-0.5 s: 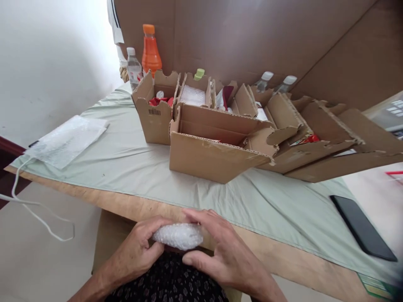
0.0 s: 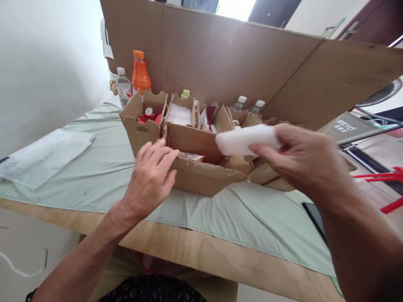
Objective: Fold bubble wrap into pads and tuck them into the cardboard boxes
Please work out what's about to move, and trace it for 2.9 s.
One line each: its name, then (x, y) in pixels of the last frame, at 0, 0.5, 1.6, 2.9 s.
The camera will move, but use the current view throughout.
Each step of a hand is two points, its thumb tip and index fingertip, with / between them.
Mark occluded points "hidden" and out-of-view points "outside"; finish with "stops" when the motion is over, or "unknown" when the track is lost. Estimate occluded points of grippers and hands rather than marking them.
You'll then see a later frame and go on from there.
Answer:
folded bubble wrap pad: (247, 139) hidden (213, 162) (213, 162)
left hand: (171, 171)/(180, 158) (168, 178)/(178, 178) (144, 223)/(145, 209) (152, 193)/(144, 170)
right hand: (252, 149)/(259, 151) (212, 155)/(212, 158) (251, 258)/(248, 242) (234, 214)/(235, 198)

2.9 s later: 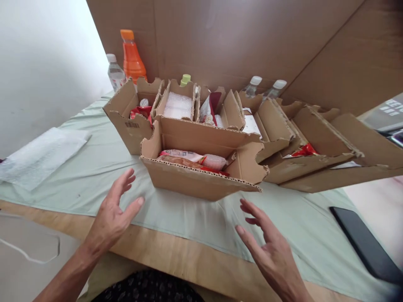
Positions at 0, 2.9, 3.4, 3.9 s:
left hand: (141, 198)/(133, 171) (113, 167)/(102, 156) unknown
right hand: (238, 224)/(241, 203) (109, 195)/(112, 187) (199, 233)/(195, 218) outside/(297, 286)

